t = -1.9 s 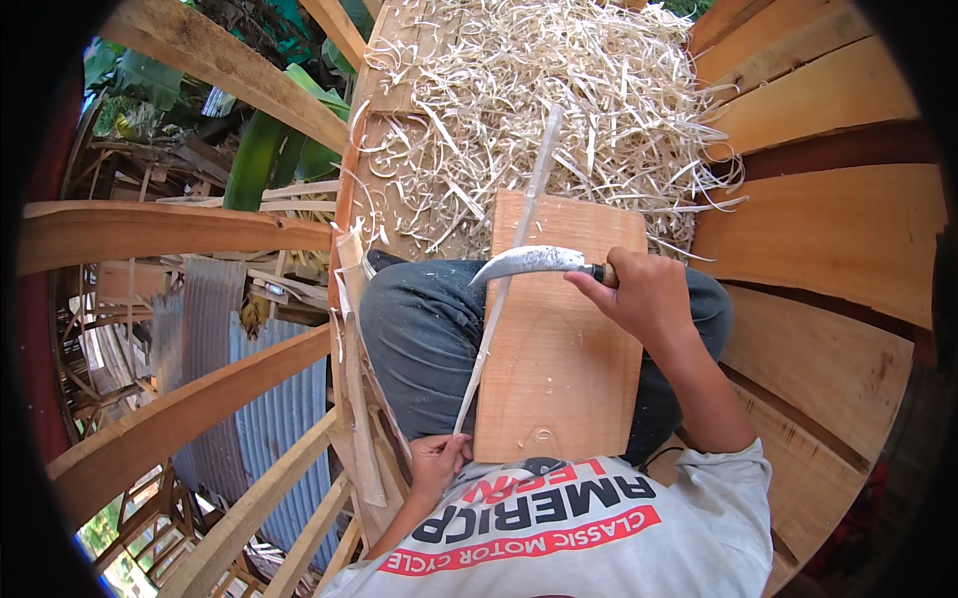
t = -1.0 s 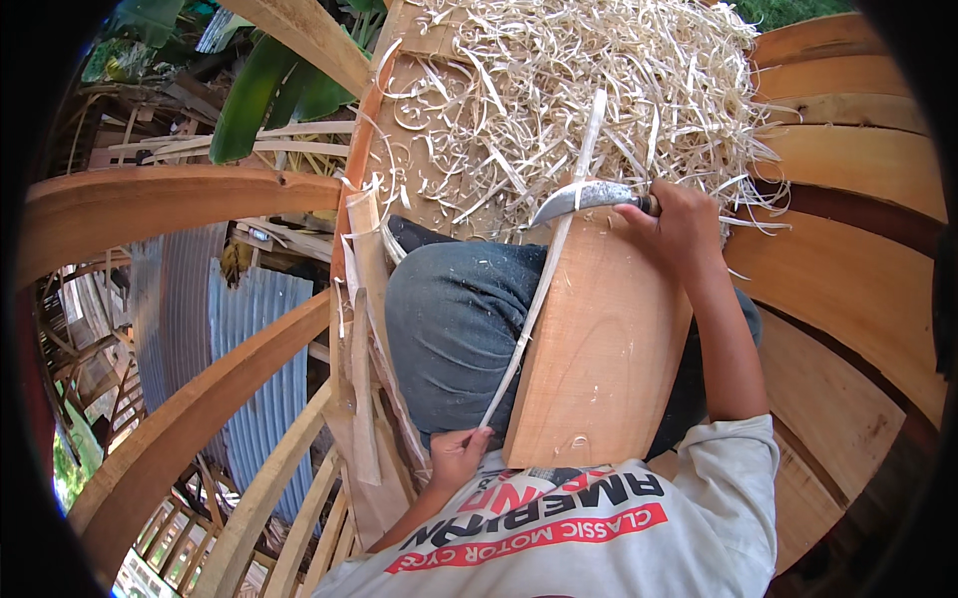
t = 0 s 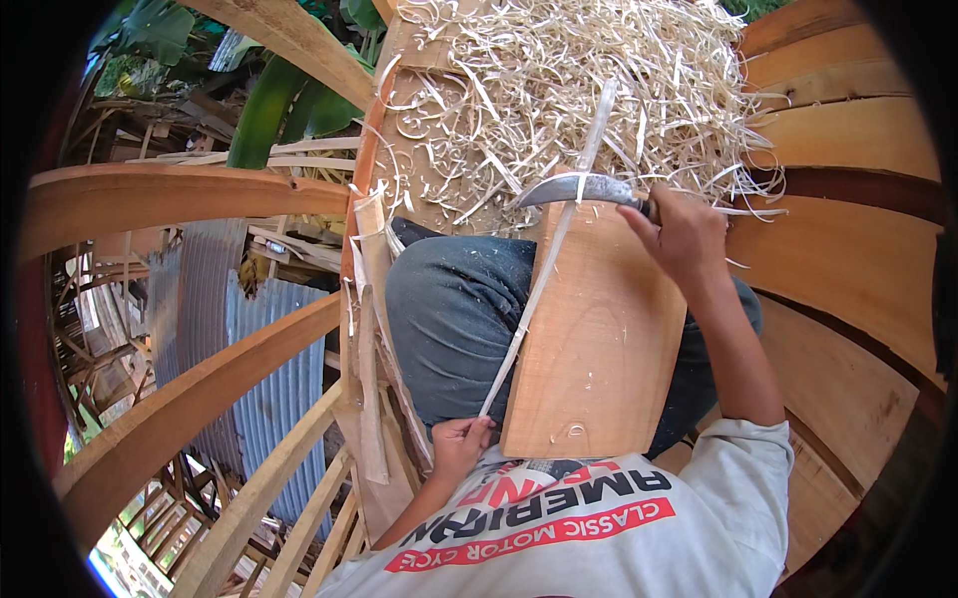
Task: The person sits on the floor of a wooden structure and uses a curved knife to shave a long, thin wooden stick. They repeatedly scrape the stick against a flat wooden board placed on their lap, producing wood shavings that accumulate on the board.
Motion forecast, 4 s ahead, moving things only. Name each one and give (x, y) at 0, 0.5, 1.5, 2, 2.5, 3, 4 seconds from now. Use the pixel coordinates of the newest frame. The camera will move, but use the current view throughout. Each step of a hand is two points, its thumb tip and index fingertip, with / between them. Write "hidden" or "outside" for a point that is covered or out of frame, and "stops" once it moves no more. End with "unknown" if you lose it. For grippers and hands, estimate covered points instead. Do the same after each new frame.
curved knife: (602, 188) (597, 184) (590, 249) (619, 255) (586, 292) (629, 202) (619, 201)
right hand: (618, 220)/(661, 225) (621, 217)/(656, 225) (633, 307)/(629, 305) (662, 288)/(656, 296) (628, 332)/(624, 325) (658, 270)/(653, 264) (646, 276)/(650, 283)

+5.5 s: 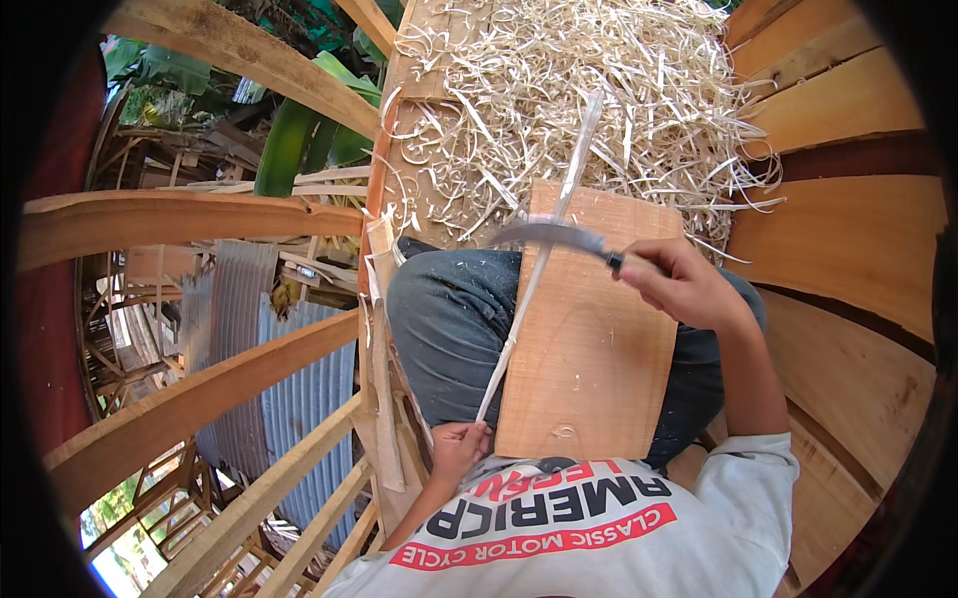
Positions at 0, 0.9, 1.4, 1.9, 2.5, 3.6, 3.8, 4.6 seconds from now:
curved knife: (578, 239) (642, 218) (579, 283) (578, 248) (617, 95) (576, 178) (580, 174) (621, 150)
long thin wooden stick: (539, 263) (533, 264) (538, 253) (529, 266) (584, 270) (540, 268) (541, 267) (531, 261)
left hand: (481, 422)/(490, 433) (480, 424)/(489, 433) (484, 430)/(490, 431) (490, 426)/(494, 428) (498, 432)/(502, 434) (496, 427)/(501, 429) (495, 422)/(501, 435) (488, 421)/(493, 428)
right hand: (637, 244)/(631, 258) (663, 279)/(662, 271) (606, 316)/(634, 312) (603, 272)/(641, 277) (629, 120)/(674, 149) (583, 191)/(647, 192) (588, 185)/(648, 185) (640, 214)/(635, 228)

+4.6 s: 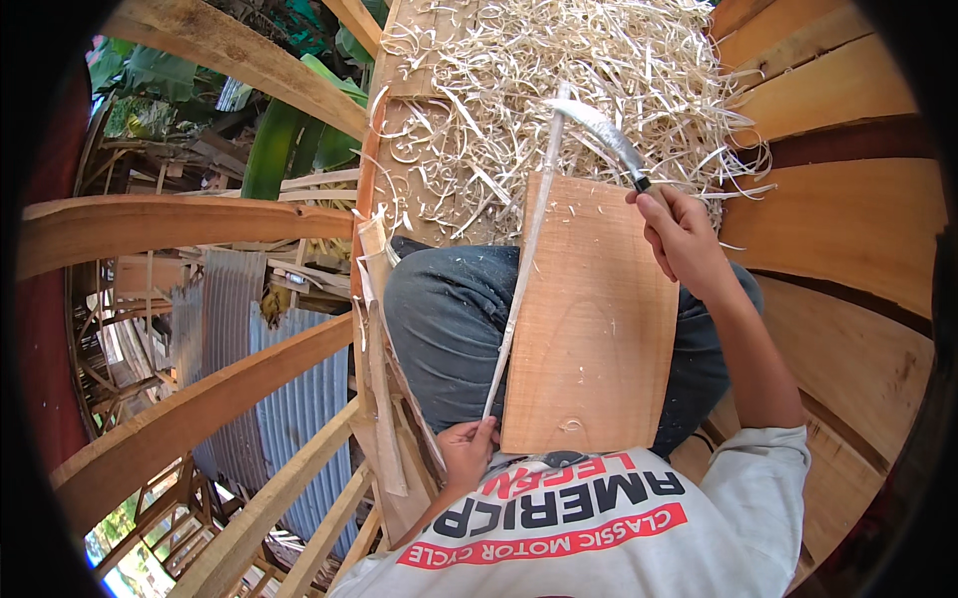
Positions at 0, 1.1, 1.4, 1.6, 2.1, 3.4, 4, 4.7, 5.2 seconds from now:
curved knife: (617, 142) (585, 170) (588, 160) (579, 170) (592, 155) (560, 186) (640, 129) (643, 167) (590, 230)
long thin wooden stick: (527, 257) (540, 260) (538, 257) (535, 254) (529, 255) (521, 257) (524, 249) (512, 245) (551, 242)
left hand: (491, 420)/(497, 426) (494, 423)/(499, 433) (493, 421)/(500, 432) (490, 421)/(499, 430) (488, 423)/(495, 430) (483, 422)/(492, 431) (482, 420)/(491, 429) (477, 416)/(482, 435) (487, 430)/(487, 444)
right hand: (638, 204)/(633, 219) (627, 228)/(623, 241) (629, 207)/(622, 216) (620, 223)/(619, 237) (628, 208)/(622, 221) (609, 214)/(608, 228) (652, 188)/(656, 185) (647, 209)/(654, 198) (612, 257)/(646, 266)

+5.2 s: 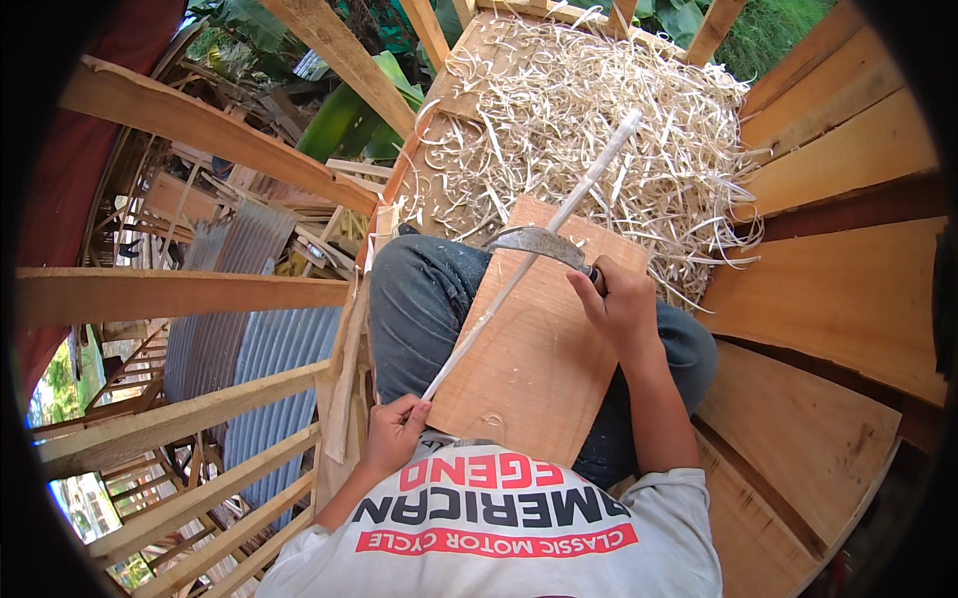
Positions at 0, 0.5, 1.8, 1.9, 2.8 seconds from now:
curved knife: (557, 248) (628, 203) (612, 234) (594, 247) (610, 238)
long thin wooden stick: (530, 259) (539, 276) (524, 172) (549, 178) (568, 222)
left hand: (425, 404)/(422, 420) (423, 419)/(419, 430) (449, 349)/(441, 374) (463, 343)/(454, 366) (495, 363)/(486, 368)
right hand: (569, 274)/(601, 293) (631, 234)/(649, 266) (607, 255)/(630, 271) (591, 265)/(624, 284) (610, 253)/(641, 263)

